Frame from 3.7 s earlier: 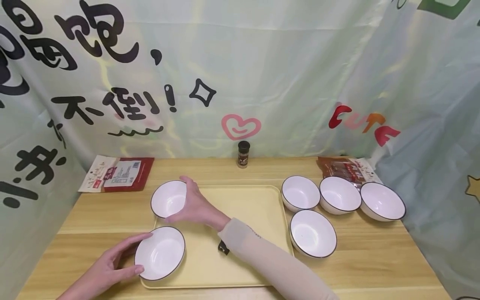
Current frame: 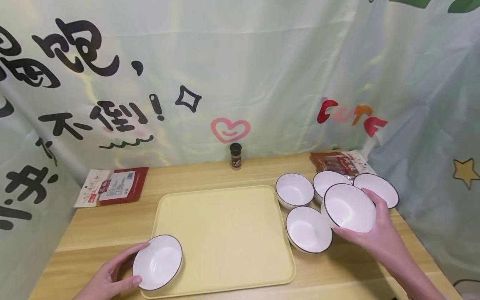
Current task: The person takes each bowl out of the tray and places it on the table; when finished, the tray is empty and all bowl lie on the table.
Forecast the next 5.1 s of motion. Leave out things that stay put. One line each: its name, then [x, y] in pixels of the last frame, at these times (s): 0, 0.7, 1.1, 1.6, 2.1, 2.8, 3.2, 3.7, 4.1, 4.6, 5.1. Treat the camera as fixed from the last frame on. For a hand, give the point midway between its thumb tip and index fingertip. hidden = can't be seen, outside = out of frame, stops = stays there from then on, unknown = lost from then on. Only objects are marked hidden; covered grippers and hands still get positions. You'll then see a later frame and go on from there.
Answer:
white bowl with dark rim: [349, 208] [359, 223] [357, 227] [354, 228] stops
left hand: [149, 260] [149, 259] [149, 258] [149, 258] [148, 258] [141, 243] [142, 233] [153, 222] [157, 221] stops
right hand: [358, 210] [369, 221] [366, 224] [363, 227] [363, 225] [358, 207] [334, 202] [280, 208] [234, 227] [181, 244] [159, 259]

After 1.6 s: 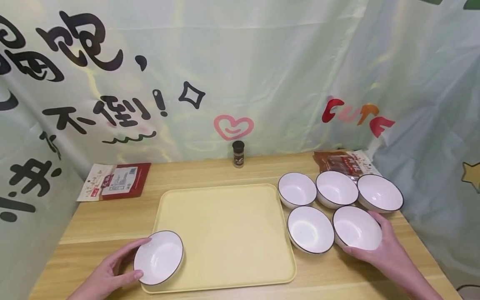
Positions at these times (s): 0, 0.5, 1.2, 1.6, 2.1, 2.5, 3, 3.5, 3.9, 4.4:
left hand: [150, 253] [149, 253] [142, 239] [143, 228] [154, 218] [158, 217] stops
right hand: [366, 228] [366, 227] [362, 208] [337, 202] [283, 207] [235, 225] [182, 241] [160, 255] [160, 260] [159, 262]

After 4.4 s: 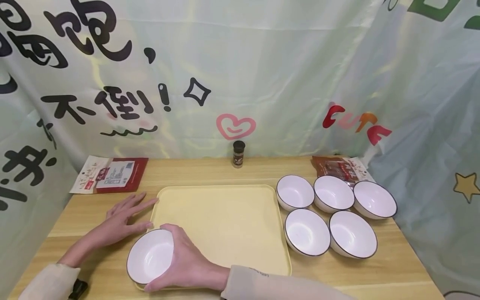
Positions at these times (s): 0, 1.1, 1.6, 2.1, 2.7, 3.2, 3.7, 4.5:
white bowl with dark rim: [152, 257] [185, 232] [217, 217] [256, 188] [301, 186] [342, 189] [381, 202] [409, 231]
right hand: [155, 258] [190, 232] [221, 216] [261, 188] [307, 184] [347, 188] [388, 198] [418, 228]

